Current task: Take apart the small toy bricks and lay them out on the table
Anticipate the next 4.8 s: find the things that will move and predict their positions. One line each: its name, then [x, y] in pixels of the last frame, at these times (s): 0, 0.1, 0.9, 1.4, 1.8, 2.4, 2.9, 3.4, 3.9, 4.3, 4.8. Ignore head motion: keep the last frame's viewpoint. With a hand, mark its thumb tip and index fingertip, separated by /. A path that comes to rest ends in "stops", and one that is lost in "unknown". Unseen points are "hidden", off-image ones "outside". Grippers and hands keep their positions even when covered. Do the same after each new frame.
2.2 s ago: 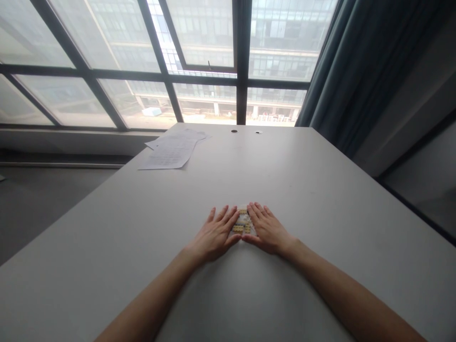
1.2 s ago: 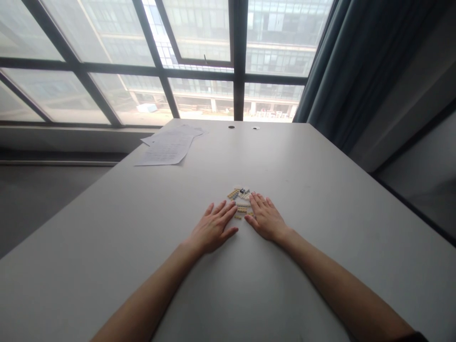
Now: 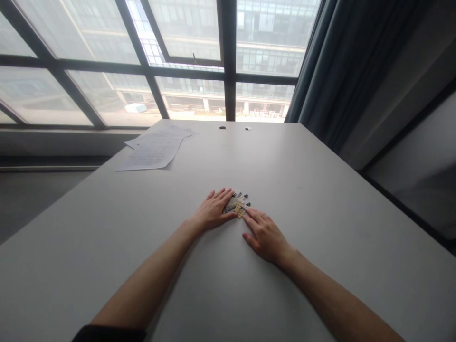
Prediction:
long thin tan brick: hidden hidden hidden hidden [217, 230] [225, 255] [230, 261] [232, 261] [236, 273] [231, 271] [214, 249]
left hand: [236, 215]/[235, 192] [236, 217]/[236, 196] [217, 222]/[219, 212] [218, 227]/[219, 216] [213, 229]/[218, 225] [226, 252]/[228, 249] [226, 255]/[227, 260] [230, 258]/[229, 263] [244, 276]/[237, 275] [241, 270]/[236, 250] [219, 253]/[220, 234]
right hand: [245, 234]/[243, 216] [244, 234]/[242, 215] [252, 234]/[250, 215] [253, 236]/[248, 223] [244, 240]/[240, 229] [236, 248]/[236, 245] [241, 243]/[242, 260] [242, 242]/[244, 260] [236, 243]/[245, 264] [234, 249]/[238, 268] [234, 250]/[231, 251]

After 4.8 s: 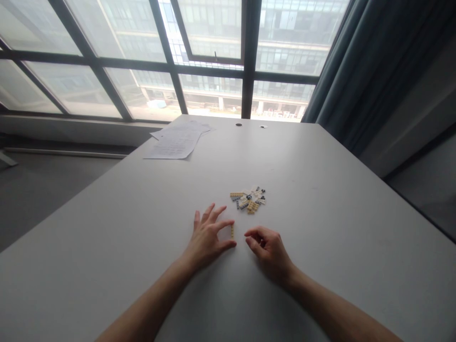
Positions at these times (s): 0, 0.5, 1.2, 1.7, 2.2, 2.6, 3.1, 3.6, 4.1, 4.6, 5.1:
long thin tan brick: [232, 233] [231, 231] [228, 228] [228, 221] [228, 221] [228, 221] [228, 221] [228, 221] [228, 221] [227, 225] [228, 225]
long thin tan brick: hidden hidden hidden [245, 218] [242, 223] [239, 225] [240, 225] [240, 232] [241, 227] [237, 227] [231, 226]
left hand: [233, 241]/[234, 223] [231, 243]/[232, 221] [228, 240]/[232, 222] [238, 236]/[235, 219] [233, 233]/[236, 233] [234, 234]/[236, 236] [235, 234]/[234, 233] [237, 241]/[237, 240] [232, 242]/[234, 218] [226, 240]/[232, 220] [229, 238]/[232, 223]
right hand: [248, 239]/[245, 239] [248, 226]/[251, 213] [242, 206]/[244, 198] [257, 219]/[249, 218] [252, 230]/[248, 234] [250, 231]/[246, 231] [250, 229]/[248, 242] [247, 246]/[242, 234] [239, 244]/[240, 224] [242, 241]/[237, 221] [236, 238]/[234, 230]

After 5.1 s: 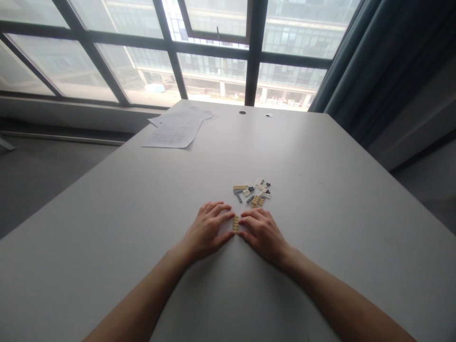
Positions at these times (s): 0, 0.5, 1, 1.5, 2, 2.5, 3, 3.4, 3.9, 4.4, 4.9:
long wide tan plate: [240, 188] [240, 188] [240, 188] [241, 187] [243, 185] [244, 218] [246, 219] [248, 221] [248, 221] [250, 224] [234, 214]
left hand: [232, 232]/[236, 217] [233, 232]/[236, 216] [233, 232]/[235, 213] [236, 187]/[238, 185] [237, 185]/[238, 187] [235, 221]/[239, 222] [238, 223]/[240, 218] [238, 227]/[241, 230] [240, 228]/[242, 230] [246, 236]/[250, 234] [235, 225]/[232, 221]
right hand: [240, 232]/[237, 224] [239, 232]/[238, 226] [243, 230]/[241, 224] [255, 217]/[252, 215] [257, 215]/[255, 213] [252, 220]/[251, 221] [252, 221]/[251, 220] [252, 223]/[252, 216] stops

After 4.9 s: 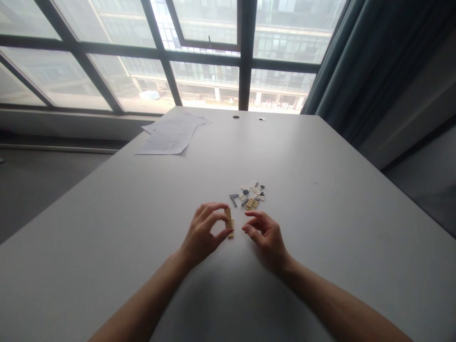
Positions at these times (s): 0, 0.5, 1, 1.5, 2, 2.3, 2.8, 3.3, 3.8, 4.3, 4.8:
long wide tan plate: [228, 218] [226, 229] stops
small tan plate: hidden hidden hidden hidden hidden [256, 198] [261, 202] [259, 209] [243, 237] [246, 242] [241, 239]
left hand: [230, 229]/[227, 225] [228, 238]/[223, 232] [227, 235]/[226, 229] [225, 230]/[225, 220] [224, 228]/[225, 220] [224, 228]/[225, 220] [224, 228]/[225, 221] [229, 229]/[230, 225] [239, 239]/[242, 237] [247, 252]/[245, 237] [237, 241]/[240, 242]
right hand: [246, 227]/[245, 216] [236, 242]/[228, 235] [235, 243]/[226, 236] [248, 223]/[243, 213] [249, 205]/[247, 199] [256, 200]/[253, 195] [260, 206]/[260, 201] [260, 212]/[257, 208] [247, 239]/[242, 237] [249, 233]/[249, 252] [243, 245]/[240, 234]

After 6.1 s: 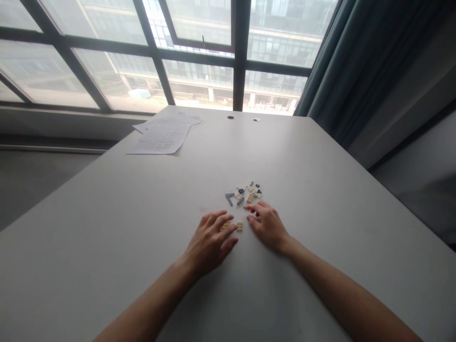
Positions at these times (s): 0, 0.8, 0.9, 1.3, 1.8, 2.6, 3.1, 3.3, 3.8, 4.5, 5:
short thin tan brick: [247, 208] [242, 235] [242, 236] [242, 235] [238, 242] [244, 226] stops
left hand: [234, 237]/[238, 229] [235, 237]/[243, 232] [234, 238]/[242, 234] [234, 238]/[239, 236] [235, 241]/[236, 243] [236, 236]/[243, 228] [236, 236]/[242, 229] [236, 237]/[242, 229] [236, 236]/[242, 229] [233, 232]/[238, 225] [233, 232]/[238, 227]
right hand: [249, 217]/[243, 210] [244, 232]/[244, 236] [244, 232]/[244, 234] [244, 233]/[245, 234] [235, 253]/[236, 238] [244, 230]/[247, 222] [250, 231]/[245, 222] [246, 231]/[245, 224] [244, 230]/[244, 224] [256, 211]/[255, 198] [252, 205]/[250, 199]

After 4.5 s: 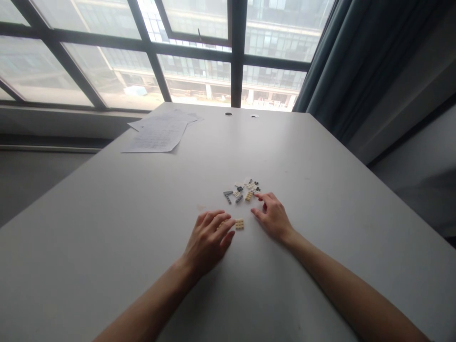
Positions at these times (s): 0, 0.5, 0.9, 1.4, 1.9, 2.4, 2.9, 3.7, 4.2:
thick tan brick: [249, 197] [250, 200] [247, 223] [242, 232] [244, 235] [241, 240] [240, 240] [255, 219] [252, 223]
left hand: [231, 231]/[236, 224] [231, 231]/[236, 226] [236, 238]/[240, 228] [235, 238]/[241, 234] [239, 246]/[243, 237] [239, 249]/[241, 242] [237, 249]/[240, 244] [235, 239]/[234, 234] [234, 237]/[234, 234]
right hand: [254, 209]/[253, 196] [250, 204]/[249, 197] [254, 222]/[250, 217] [249, 228]/[244, 226] [241, 247]/[245, 227] [238, 252]/[238, 235] [239, 251]/[240, 233] [255, 226]/[253, 213] [252, 230]/[250, 217]

